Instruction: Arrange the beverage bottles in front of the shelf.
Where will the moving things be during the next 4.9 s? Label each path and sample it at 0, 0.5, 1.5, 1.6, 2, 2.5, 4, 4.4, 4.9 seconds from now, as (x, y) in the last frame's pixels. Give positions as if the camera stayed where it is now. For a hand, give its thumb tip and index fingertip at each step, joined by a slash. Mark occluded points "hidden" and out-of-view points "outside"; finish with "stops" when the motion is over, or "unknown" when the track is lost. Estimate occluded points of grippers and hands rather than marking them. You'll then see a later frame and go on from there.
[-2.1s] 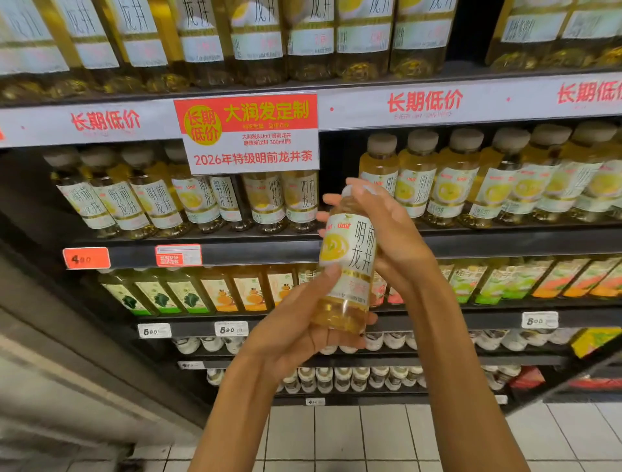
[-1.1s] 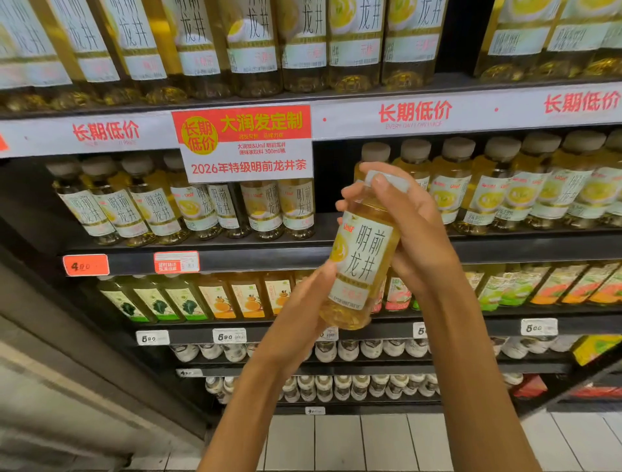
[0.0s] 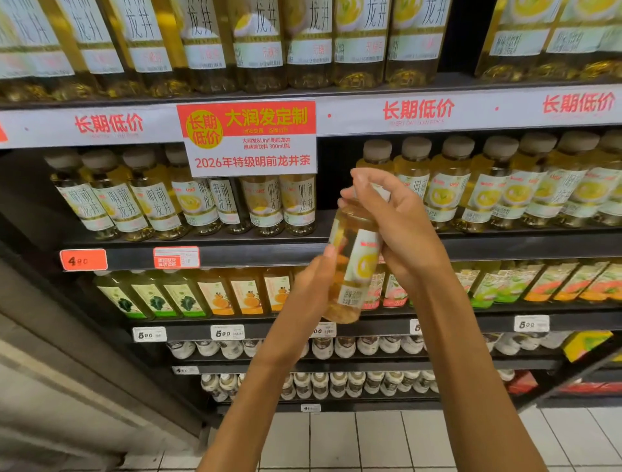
small yellow tea bottle with white cap: (357, 255) (354, 250) (338, 197) (338, 195) (336, 189) (335, 177) stops
small yellow tea bottle with white cap: (298, 199) (298, 199) (298, 199) (298, 199) (298, 199) (295, 200) (347, 260) (363, 268) (347, 260)
left hand: (328, 244)/(370, 252) (333, 248)/(361, 252) (347, 232)/(319, 214) (347, 233)/(316, 215) (338, 236)/(322, 215) (306, 236)/(284, 211) (348, 269)/(354, 262) (335, 253)/(376, 265) (329, 244)/(370, 262)
right hand: (358, 176)/(347, 171) (362, 183)/(354, 174) (338, 198)/(351, 157) (340, 198)/(352, 158) (337, 189)/(352, 164) (298, 192)/(311, 176) (361, 178)/(329, 194) (389, 179)/(345, 193) (363, 179)/(336, 193)

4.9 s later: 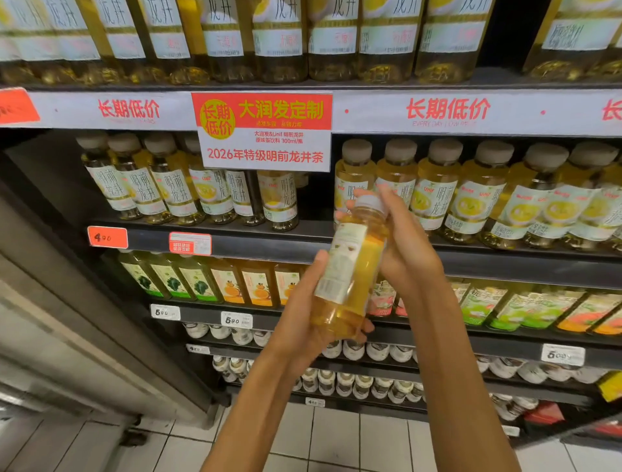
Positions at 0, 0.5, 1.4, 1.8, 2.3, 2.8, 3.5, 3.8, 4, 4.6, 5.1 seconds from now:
small yellow tea bottle with white cap: (350, 268) (315, 265) (313, 279) (296, 262) (283, 249) (299, 254) (311, 256) (304, 260) (313, 259) (314, 253) (305, 241)
left hand: (332, 248)/(375, 272) (299, 241)/(346, 275) (293, 256)/(342, 298) (308, 294)/(321, 266) (297, 303)/(303, 250) (279, 255)/(322, 259) (287, 245)/(329, 258) (289, 246)/(339, 279) (296, 251)/(337, 268) (330, 270)/(334, 260) (324, 288)/(317, 243)
right hand: (378, 182)/(349, 194) (333, 190)/(315, 191) (323, 223)/(306, 227) (301, 212)/(297, 190) (277, 274)/(280, 188) (321, 191)/(323, 165) (327, 183)/(321, 174) (337, 192)/(323, 183) (332, 188)/(322, 181) (324, 195)/(323, 180) (304, 226)/(307, 186)

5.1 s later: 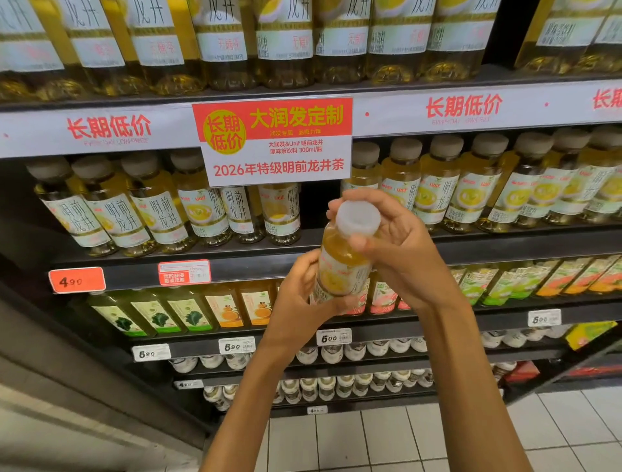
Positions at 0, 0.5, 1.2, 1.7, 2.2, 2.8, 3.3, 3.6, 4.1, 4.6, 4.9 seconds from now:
small yellow tea bottle with white cap: (346, 255) (333, 231) (320, 211) (316, 206) (317, 203) stops
small yellow tea bottle with white cap: (280, 208) (280, 208) (280, 208) (280, 208) (275, 211) (272, 234) (268, 292) (279, 287) (297, 283) (288, 283) (253, 292)
left hand: (360, 299)/(339, 253) (339, 253)/(326, 236) (332, 241)/(305, 224) (314, 241)/(295, 221) (289, 247)/(258, 219) (289, 267)/(265, 234) (247, 289)/(289, 285) (251, 275)/(299, 284) (276, 274)/(313, 277) (265, 270)/(307, 285) (237, 270)/(294, 317)
right hand: (345, 239)/(340, 196) (321, 220)/(340, 171) (316, 203)/(341, 164) (315, 203)/(323, 194) (274, 212)/(291, 217) (255, 243)/(286, 197) (276, 215)/(272, 204) (284, 212)/(276, 204) (304, 206)/(294, 205) (286, 201)/(279, 209) (261, 212)/(251, 223)

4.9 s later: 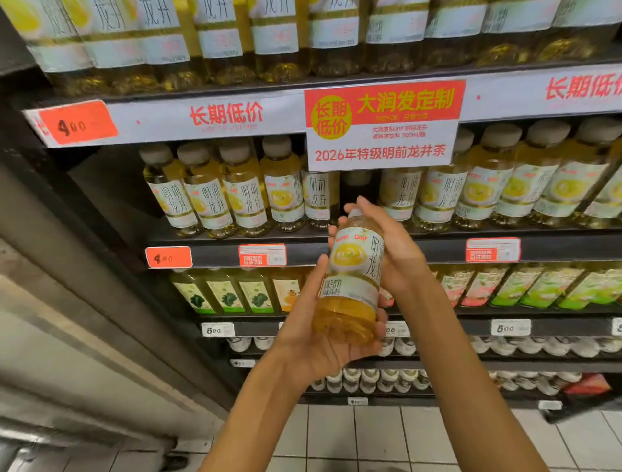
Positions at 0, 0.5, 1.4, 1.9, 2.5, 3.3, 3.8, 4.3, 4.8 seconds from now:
small yellow tea bottle with white cap: (352, 274) (314, 275) (345, 237) (348, 201) (352, 194) (347, 187) stops
small yellow tea bottle with white cap: (319, 192) (319, 192) (319, 192) (319, 192) (319, 192) (314, 191) (321, 210) (312, 244) (302, 253)
left hand: (333, 253)/(391, 301) (302, 256)/(354, 281) (356, 273)/(335, 241) (363, 232)/(339, 209) (360, 229)/(340, 205) (299, 233)/(296, 211) (329, 243)/(299, 206) (313, 284)/(308, 252) (264, 250)/(317, 263)
right hand: (351, 198)/(338, 208) (328, 216)/(318, 230) (335, 230)/(367, 188) (341, 192)/(366, 170) (362, 196)/(380, 195) (301, 172)/(325, 194) (303, 212)/(338, 178) (282, 217)/(318, 174) (311, 192)/(306, 180)

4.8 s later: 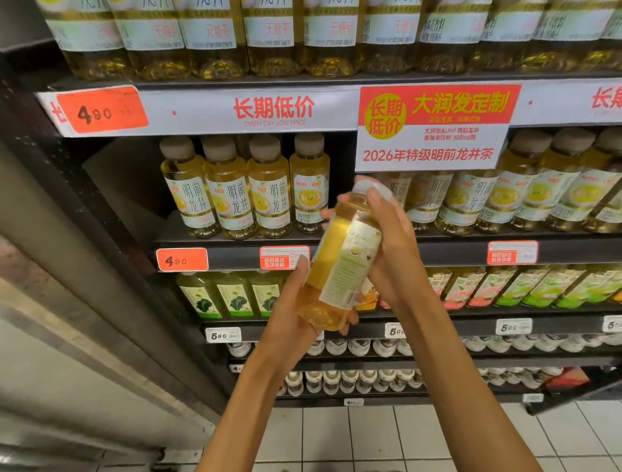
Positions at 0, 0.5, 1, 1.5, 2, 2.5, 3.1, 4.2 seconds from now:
small yellow tea bottle with white cap: (343, 256) (344, 269) (340, 271) (355, 279) (339, 253) (343, 243) (346, 204) (349, 187)
left hand: (310, 252)/(360, 266) (316, 256)/(373, 288) (314, 256)/(365, 274) (340, 270)/(395, 299) (359, 293)/(343, 256) (348, 281)/(332, 250) (356, 249)/(322, 218) (342, 240)/(327, 213)
right hand: (362, 193)/(351, 180) (359, 185)/(336, 184) (343, 200)/(330, 198) (341, 221)/(325, 244) (353, 216)/(339, 197) (342, 251)/(345, 192) (329, 206)/(368, 176) (359, 198)/(378, 191)

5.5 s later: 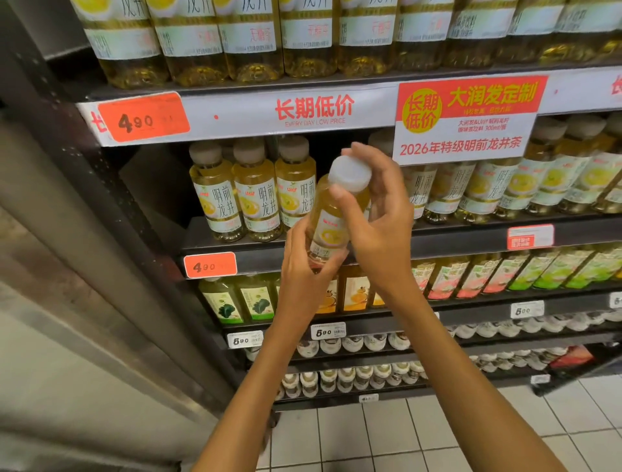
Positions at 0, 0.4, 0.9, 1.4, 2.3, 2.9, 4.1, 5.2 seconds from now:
small yellow tea bottle with white cap: (337, 212) (352, 244) (353, 237) (352, 255) (347, 253) (342, 231) (343, 190) (320, 152)
left hand: (343, 250)/(319, 219) (345, 267)/(358, 256) (329, 239)/(359, 235) (332, 248)/(369, 250) (327, 252)/(385, 278) (354, 258)/(340, 240) (352, 230)/(322, 213) (301, 232)/(283, 209)
right hand: (334, 189)/(350, 152) (348, 171)/(338, 160) (360, 172)/(351, 160) (342, 178)/(336, 177) (346, 194)/(325, 195) (347, 197)/(351, 166) (352, 195)/(363, 169) (289, 178)/(298, 159)

